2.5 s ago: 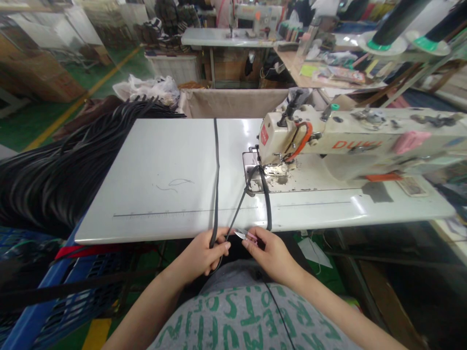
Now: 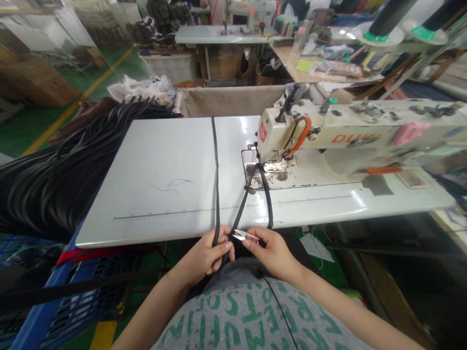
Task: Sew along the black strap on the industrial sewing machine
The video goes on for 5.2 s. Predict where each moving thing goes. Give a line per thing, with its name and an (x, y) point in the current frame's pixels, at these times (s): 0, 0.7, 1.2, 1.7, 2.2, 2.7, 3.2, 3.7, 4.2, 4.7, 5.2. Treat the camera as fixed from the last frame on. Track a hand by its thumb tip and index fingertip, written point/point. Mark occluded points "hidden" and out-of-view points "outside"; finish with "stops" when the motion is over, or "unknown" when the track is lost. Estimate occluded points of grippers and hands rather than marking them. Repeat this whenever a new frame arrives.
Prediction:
pink-handled thread snips: (247, 236) (248, 237) (256, 232) (249, 236) stops
right hand: (243, 240)/(249, 246) (248, 240)/(251, 243) (254, 235)/(255, 240) (250, 240)/(250, 241) (248, 241)/(249, 240) (248, 241)/(249, 238) (248, 240)/(248, 242) (243, 238)/(251, 248) (245, 238)/(253, 248) (250, 240)/(255, 245) (250, 239)/(252, 242)

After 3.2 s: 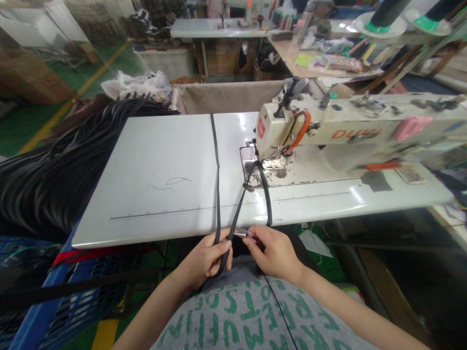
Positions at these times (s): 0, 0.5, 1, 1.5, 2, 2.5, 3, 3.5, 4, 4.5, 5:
left hand: (234, 239)/(241, 234) (234, 240)/(240, 229) stops

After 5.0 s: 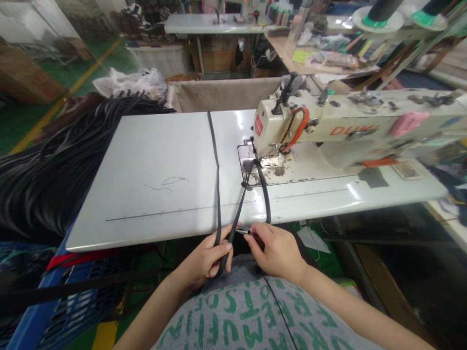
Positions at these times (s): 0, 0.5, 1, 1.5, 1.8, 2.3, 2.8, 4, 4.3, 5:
long black strap: (231, 235) (230, 234) (231, 232) (232, 232) (230, 233) (228, 233) (210, 237) (234, 236) (236, 235) (226, 244)
pink-handled thread snips: (247, 232) (248, 231) (252, 228) (252, 228) (255, 226) (290, 196) (303, 179) stops
left hand: (234, 242)/(238, 225) (232, 242)/(237, 226) (234, 242)/(239, 229) (232, 239)/(234, 244) (235, 241)/(232, 239) (227, 236)/(228, 238) (217, 245)/(218, 244) (210, 185)/(208, 184) (200, 176)/(197, 171) (210, 183)/(207, 183)
right hand: (248, 234)/(252, 236) (244, 233)/(253, 242) (246, 234)/(253, 237) (247, 233)/(256, 238) (249, 231)/(258, 236) (283, 199)/(284, 200) (251, 220)/(243, 219) (250, 266)/(256, 271) (257, 263)/(263, 268) (254, 252)/(256, 263)

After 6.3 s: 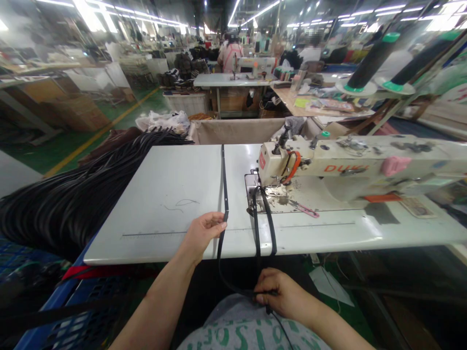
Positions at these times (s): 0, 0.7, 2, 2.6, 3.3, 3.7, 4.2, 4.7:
pink-handled thread snips: (306, 209) (306, 209) (288, 212) (245, 239) (244, 238) (246, 240) stops
left hand: (230, 224)/(226, 218) (231, 230)/(225, 215) (230, 235)/(229, 231) (234, 244)/(237, 233) (235, 241)/(239, 235) (236, 242)/(239, 240) stops
right hand: (255, 300)/(254, 304) (258, 302)/(255, 304) (295, 217)/(288, 219) (246, 241)/(247, 240) (244, 241)/(248, 241) (243, 243)/(245, 245) (241, 246)/(250, 256) (246, 245)/(253, 253)

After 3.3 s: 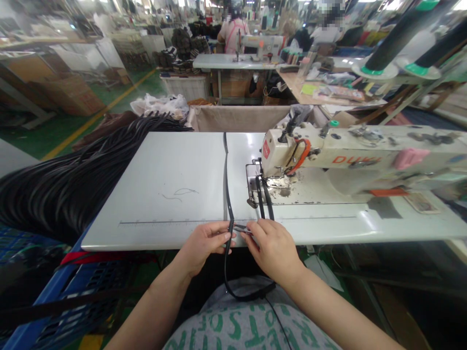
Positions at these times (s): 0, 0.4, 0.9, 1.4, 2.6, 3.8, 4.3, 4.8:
pink-handled thread snips: (244, 228) (246, 231) (246, 235) (247, 234) (244, 234) (242, 234) (244, 235) (243, 238)
left hand: (235, 232)/(239, 225) (235, 233)/(239, 231) (237, 237)/(241, 233) (236, 236)/(240, 232) (229, 240)/(232, 233) (232, 240)/(237, 234) (233, 238)/(238, 235) (236, 243)/(241, 237)
right hand: (244, 232)/(247, 232) (243, 234)/(244, 236) (241, 237)/(250, 246) (246, 236)/(252, 244) (245, 239)/(247, 239) (244, 238)/(246, 238) (242, 238)/(244, 240) (240, 238)/(249, 248)

